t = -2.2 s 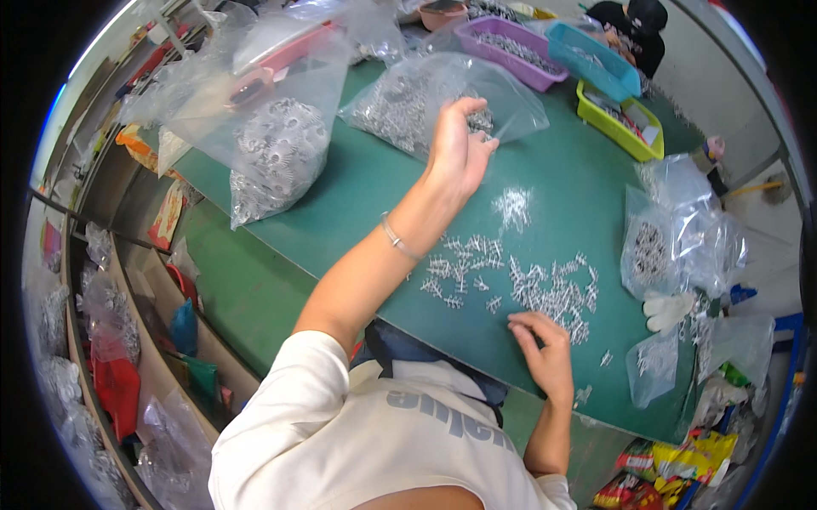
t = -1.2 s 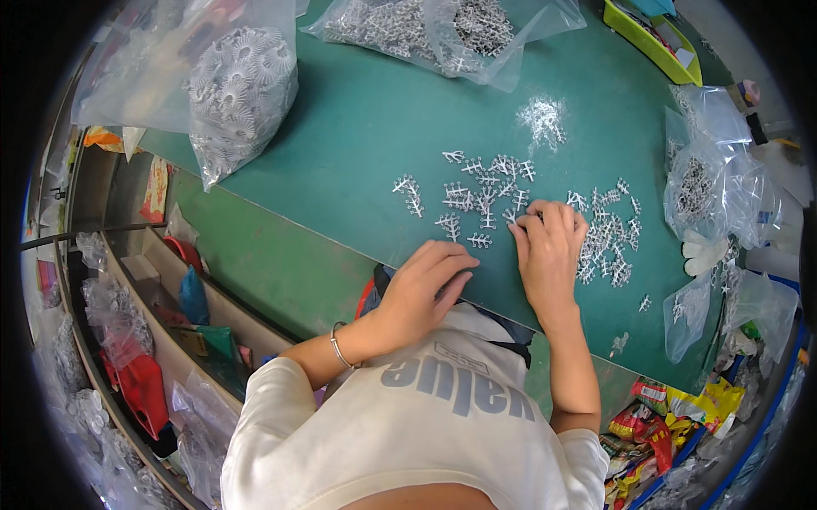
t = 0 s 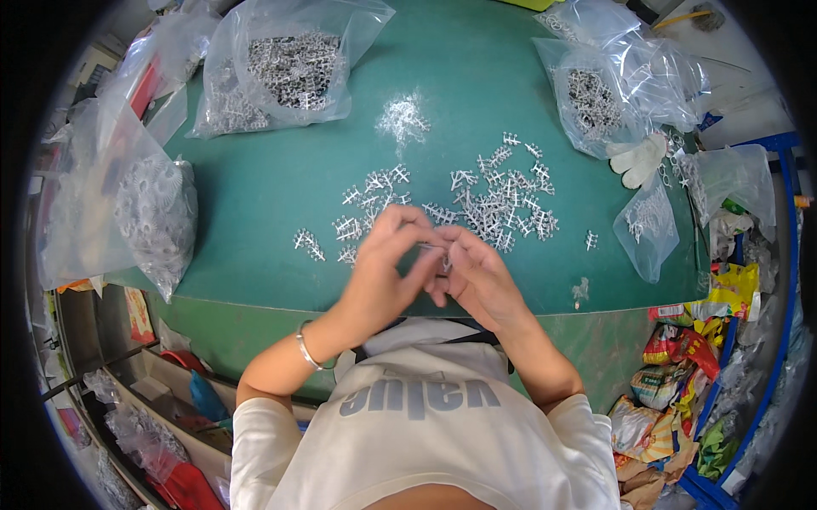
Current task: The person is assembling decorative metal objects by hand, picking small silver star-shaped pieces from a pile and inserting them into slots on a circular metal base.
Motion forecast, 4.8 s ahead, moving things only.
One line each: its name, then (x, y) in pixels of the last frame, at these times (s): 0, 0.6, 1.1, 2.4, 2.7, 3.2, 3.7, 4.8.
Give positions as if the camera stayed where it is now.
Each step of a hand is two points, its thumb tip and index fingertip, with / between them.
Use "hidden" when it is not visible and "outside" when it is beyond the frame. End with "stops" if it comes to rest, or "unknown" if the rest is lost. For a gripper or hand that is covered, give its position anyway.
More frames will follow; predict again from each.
small bunch of silver metal pieces: hidden hidden hidden hidden hidden (424, 226) (494, 231) (541, 237)
left hand: (430, 249)/(433, 237) (467, 186)/(466, 167) (459, 138)/(467, 121) (407, 164)/(397, 147) (407, 180)/(397, 157) (417, 225)/(428, 189) (432, 243)/(439, 199) (456, 217)/(461, 177)
right hand: (458, 243)/(436, 245) (509, 173)/(507, 164) (488, 54)/(507, 51) (340, 55)/(342, 25) (442, 160)/(434, 160) (487, 214)/(473, 207) (470, 234)/(470, 223) (540, 214)/(526, 201)

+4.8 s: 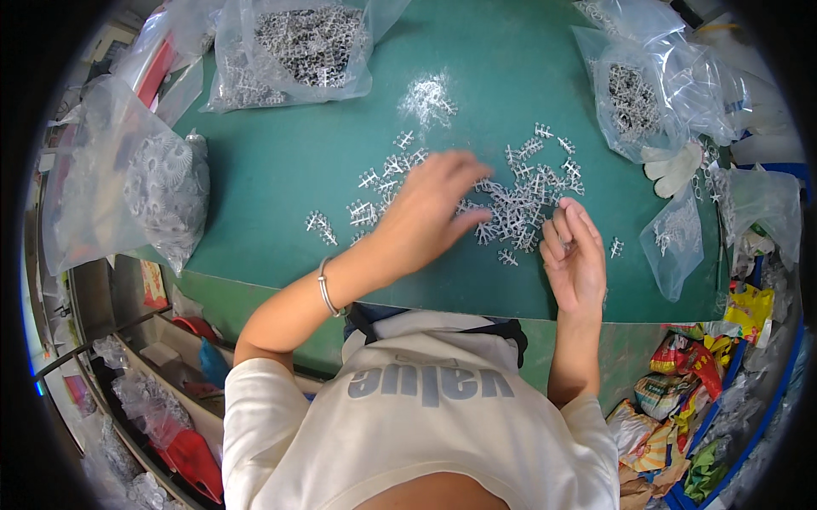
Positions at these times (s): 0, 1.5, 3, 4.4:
small bunch of silver metal pieces: (566, 242) (568, 259) (583, 233) (562, 249)
left hand: (479, 210)/(488, 168) (509, 227)/(525, 188) (530, 225)/(540, 194) (500, 223)/(519, 213)
right hand: (567, 217)/(555, 202) (585, 235)/(567, 237) (564, 219)/(555, 223) (550, 243)/(555, 231)

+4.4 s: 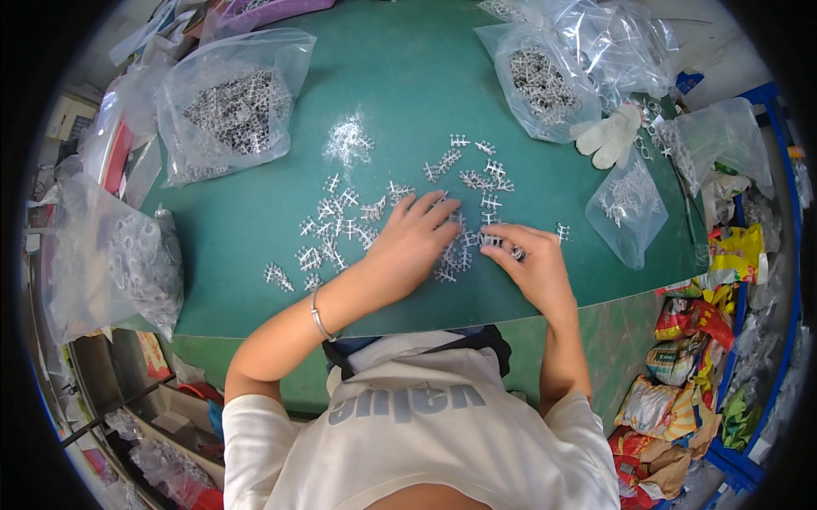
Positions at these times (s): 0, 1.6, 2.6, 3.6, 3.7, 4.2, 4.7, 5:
small clear bag of metal pieces: (627, 208) (645, 203) (633, 208) stops
small bunch of silver metal pieces: hidden hidden (492, 225) (540, 218) (536, 217) (522, 202) (521, 169) (536, 170)
left hand: (439, 238)/(454, 224) (433, 237)/(438, 219) (466, 241)/(470, 217) (463, 229)/(458, 212) (460, 227)/(455, 209) (437, 184)/(455, 176) (465, 191)/(463, 168) (468, 190)/(466, 172)
right hand: (491, 245)/(494, 232) (661, 199)/(660, 189) (500, 234)/(508, 215) (537, 200)/(538, 200) (524, 204)/(517, 188) (502, 208)/(504, 200) (498, 170)/(504, 161) (506, 169)/(508, 160)

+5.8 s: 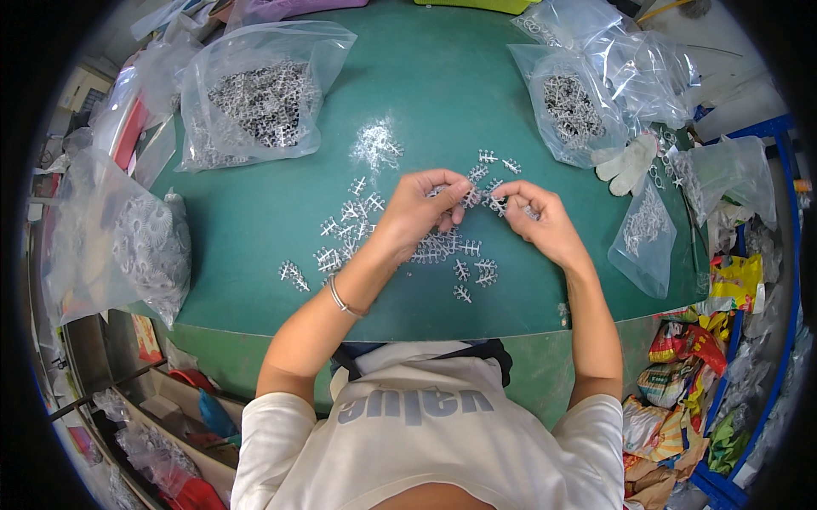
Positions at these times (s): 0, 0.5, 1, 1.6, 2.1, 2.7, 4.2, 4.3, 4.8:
small bunch of silver metal pieces: (527, 210) (535, 209) (514, 227) (500, 206) (499, 210) (498, 208) hidden hidden (520, 200)
handful of silver branched metal pieces: (442, 198) (452, 213) (451, 204) (443, 210) (443, 216) (447, 235) (463, 167) (445, 159) (269, 122)
left hand: (467, 182)/(471, 192) (480, 195)/(482, 201) (487, 207)/(488, 204) (472, 199)/(478, 201) (474, 200)/(475, 213) (475, 205)/(477, 222) (479, 163)/(478, 163) (461, 150)/(462, 157) (272, 97)/(284, 91)
right hand: (498, 211)/(497, 209) (511, 192)/(502, 204) (511, 195)/(494, 219) (493, 205)/(495, 201) (492, 213)/(497, 208) (497, 207)/(502, 208) (579, 165)/(563, 177) (551, 165)/(539, 176) (518, 171)/(517, 194)

